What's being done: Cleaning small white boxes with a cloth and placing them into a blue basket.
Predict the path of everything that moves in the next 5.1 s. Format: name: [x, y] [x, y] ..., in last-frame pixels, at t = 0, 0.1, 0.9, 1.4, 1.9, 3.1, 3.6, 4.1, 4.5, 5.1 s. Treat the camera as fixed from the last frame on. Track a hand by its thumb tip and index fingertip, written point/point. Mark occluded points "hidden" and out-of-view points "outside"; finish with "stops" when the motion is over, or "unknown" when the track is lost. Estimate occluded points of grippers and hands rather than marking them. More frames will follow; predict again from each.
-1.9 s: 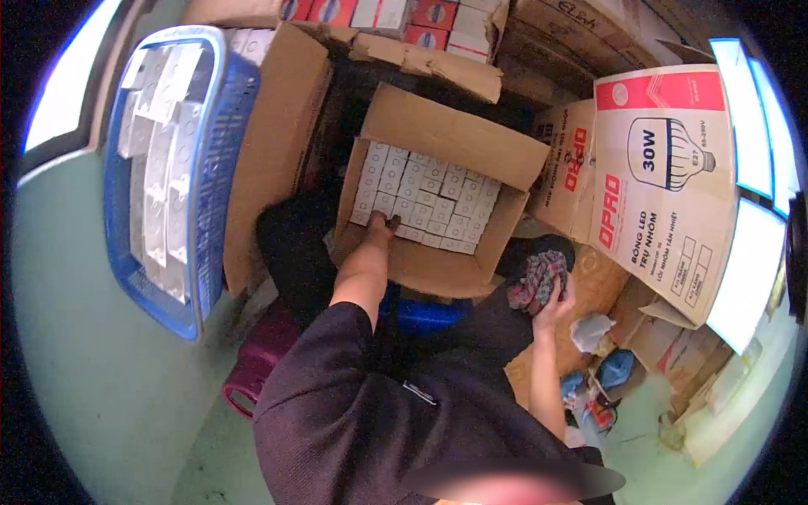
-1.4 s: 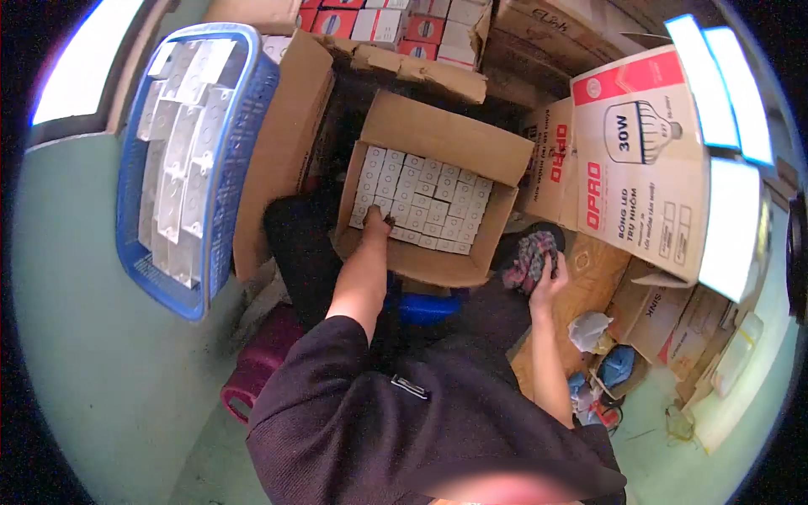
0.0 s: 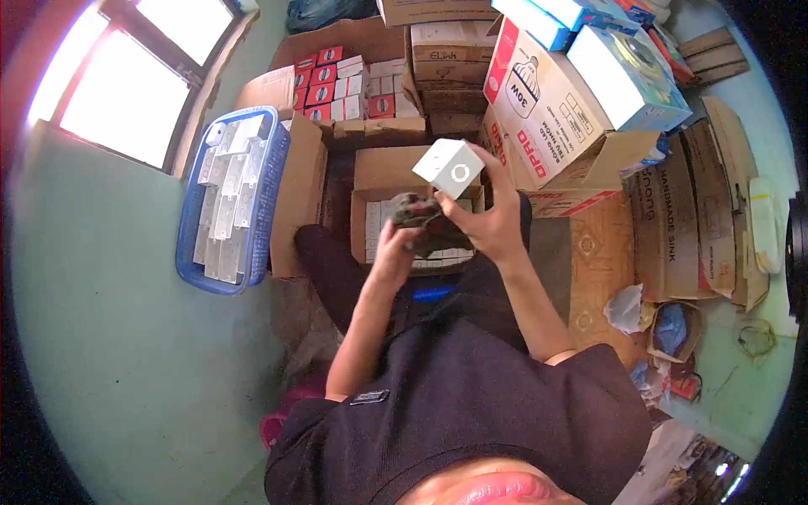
dark patterned cloth: [420, 222] [409, 218] [425, 188] [407, 184] [436, 156] [459, 195] [474, 205] [474, 198] [438, 207] [423, 206]
small white plastic box: [448, 167] [463, 165] [454, 206] [460, 183] [485, 194] [484, 181] [489, 176] [493, 171] [467, 179] [434, 200]
left hand: [415, 230]/[413, 206] [397, 229]/[396, 201] [414, 201]/[427, 161] [408, 191]/[410, 154] [437, 159]/[428, 121] [454, 205]/[455, 173] [474, 229]/[484, 200] [470, 243]/[497, 218] [434, 194]/[439, 184] [403, 200]/[421, 193]
right hand: [441, 202]/[467, 151] [454, 190]/[480, 142] [451, 234]/[453, 179] [472, 193]/[457, 166] [529, 172]/[474, 164] [513, 157]/[484, 147] [483, 194]/[465, 177] [508, 154]/[462, 162] [516, 163]/[477, 153] [424, 225]/[422, 166]

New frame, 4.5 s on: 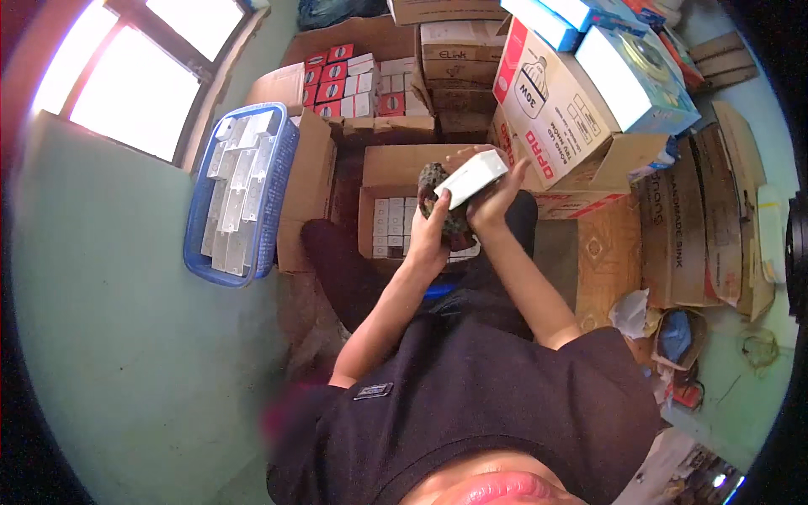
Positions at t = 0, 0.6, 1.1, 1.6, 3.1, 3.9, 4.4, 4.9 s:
dark patterned cloth: [442, 205] [427, 204] [394, 242] [433, 240] [507, 222] [505, 225] [509, 228] [511, 231]
small white plastic box: [471, 178] [437, 198] [466, 206] [382, 218] [225, 174] stops
small white plastic box: hidden hidden hidden hidden [386, 232] [386, 232] [392, 245] [396, 253]
left hand: [438, 192]/[444, 182] [408, 198]/[425, 190] [385, 243]/[384, 214] [392, 234]/[367, 206] [234, 171]/[218, 174] [239, 156]/[230, 153] [396, 235]/[399, 239] [396, 247]/[395, 247]
right hand: [520, 163]/[481, 152] [427, 222]/[426, 164] [490, 183]/[428, 180] [424, 224]/[417, 204] [520, 192]/[515, 193] [519, 194]/[516, 195] [525, 198]/[522, 200] [523, 202]/[520, 204]

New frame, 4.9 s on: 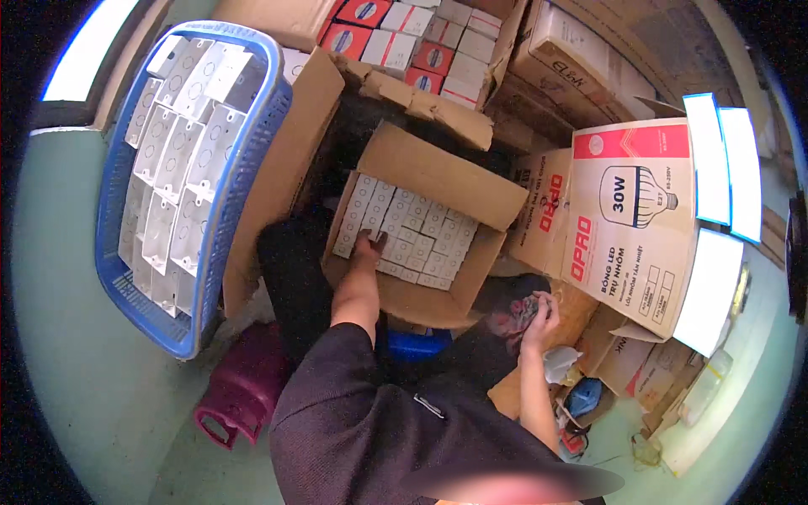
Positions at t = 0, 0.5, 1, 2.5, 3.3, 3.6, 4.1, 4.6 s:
dark patterned cloth: [514, 318] [514, 317] [511, 307] [535, 408] [553, 383] [491, 389] [532, 420] [531, 409]
small white plastic box: [372, 239] [375, 239] [397, 218] [553, 416] [531, 410] [571, 418] [555, 390] [513, 420]
left hand: [374, 230]/[372, 226] [377, 232]/[377, 230] [395, 215]/[395, 216] [512, 409]/[551, 411] [522, 388]/[562, 382] [474, 389]/[509, 382] [489, 427]/[532, 423] [483, 418]/[531, 410]
right hand: [542, 297]/[537, 295] [544, 299]/[536, 296] [533, 285]/[536, 276] [508, 371]/[563, 354] [499, 372]/[546, 340] [552, 377]/[591, 343] [576, 346]/[562, 319] [547, 357]/[548, 312]

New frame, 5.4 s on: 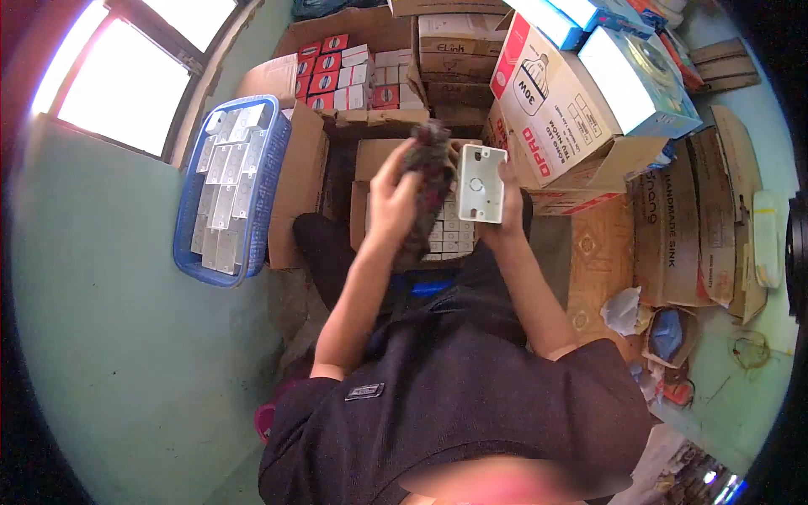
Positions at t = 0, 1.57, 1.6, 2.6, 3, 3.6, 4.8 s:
dark patterned cloth: [427, 183] hidden hidden [499, 229] [496, 232] [500, 234] [491, 227]
small white plastic box: [482, 183] [428, 207] [423, 212] [237, 241] stops
small white plastic box: hidden hidden hidden [373, 242] hidden hidden [413, 193]
left hand: [418, 175]/[419, 142] [408, 220]/[388, 188] [415, 224]/[394, 191] [230, 239]/[223, 234] [233, 234]/[225, 238] [382, 197]/[384, 196] [409, 199]/[409, 200]
right hand: [501, 160]/[468, 151] [436, 191]/[429, 192] [428, 195]/[426, 197] [507, 189]/[507, 194] [504, 189]/[505, 194] [511, 193]/[514, 196] [484, 198]/[499, 177]

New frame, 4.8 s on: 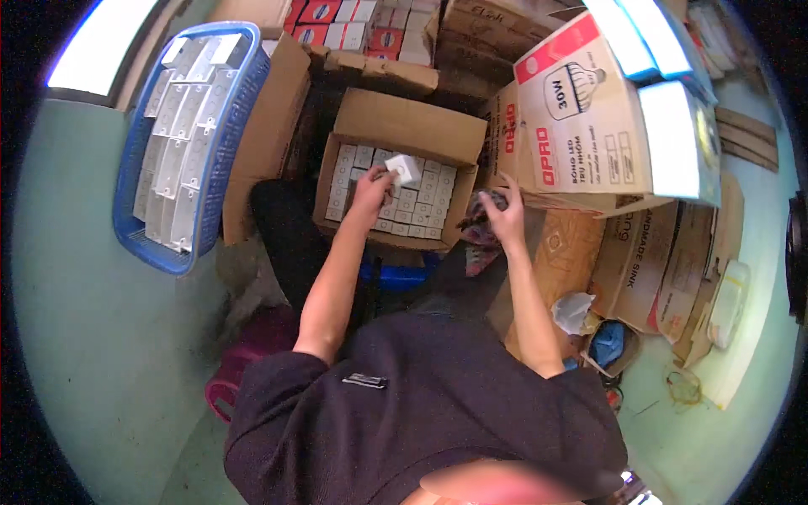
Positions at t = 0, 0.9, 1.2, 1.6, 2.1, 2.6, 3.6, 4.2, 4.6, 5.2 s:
dark patterned cloth: [481, 227] [437, 244] [514, 257] [494, 212] [432, 195] [424, 190] [448, 187] [478, 178] [445, 180] [516, 207]
small white plastic box: [403, 170] [530, 256] [525, 263] [521, 270] [507, 246] [477, 256] [536, 238] [509, 236] [496, 222] [519, 209]
left hand: [395, 173]/[393, 171] [417, 244]/[424, 223] [474, 254]/[503, 237] [472, 184]/[488, 159] [417, 186]/[417, 149] [413, 192]/[420, 158] [431, 193]/[442, 158] [471, 204]/[481, 155] [428, 205]/[442, 170] [467, 248]/[518, 227]
right hand: [482, 196]/[503, 174] [483, 243]/[535, 201] [471, 254]/[507, 211] [486, 256]/[516, 219] [480, 257]/[510, 211] [466, 268]/[486, 219] [562, 200]/[518, 171] [554, 194]/[517, 149] [528, 194]/[479, 177] [535, 189]/[498, 168]

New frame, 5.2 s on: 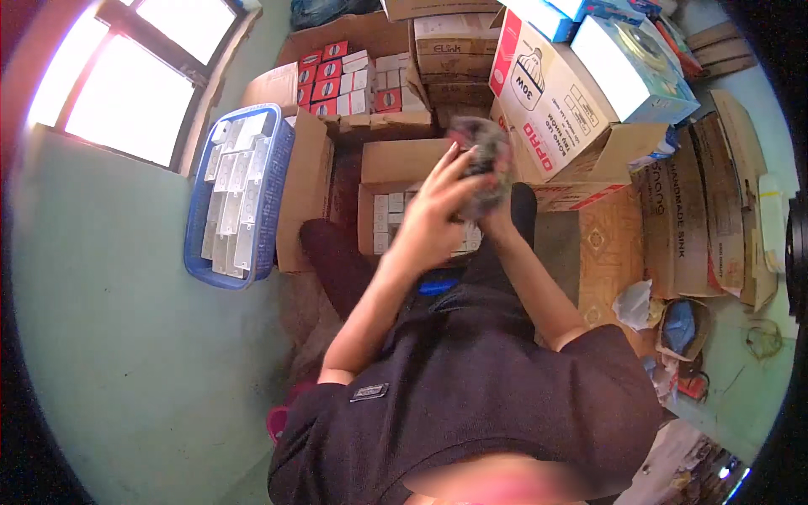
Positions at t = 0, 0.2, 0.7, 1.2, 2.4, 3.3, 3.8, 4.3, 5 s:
dark patterned cloth: [480, 164] [477, 214] [492, 213] [423, 226] [437, 255] [465, 207] [529, 227] [513, 214] [514, 225]
small white plastic box: [489, 172] [497, 169] [519, 167] [511, 169] [416, 221] [266, 214] [227, 204] [219, 210] [219, 210]
left hand: [455, 211]/[486, 178] [440, 248]/[469, 235] [463, 236]/[485, 214] [403, 247]/[410, 216] [391, 229]/[376, 206] [251, 228]/[226, 205] [225, 205]/[209, 193] [268, 185]/[261, 170] [402, 225]/[408, 226]
right hand: [506, 156]/[474, 152] [523, 153]/[493, 158] [549, 157]/[519, 152] [544, 141]/[526, 137] [422, 230]/[414, 228] [485, 211]/[470, 173] [551, 202]/[542, 189] [528, 194]/[528, 189] [527, 203]/[531, 202]

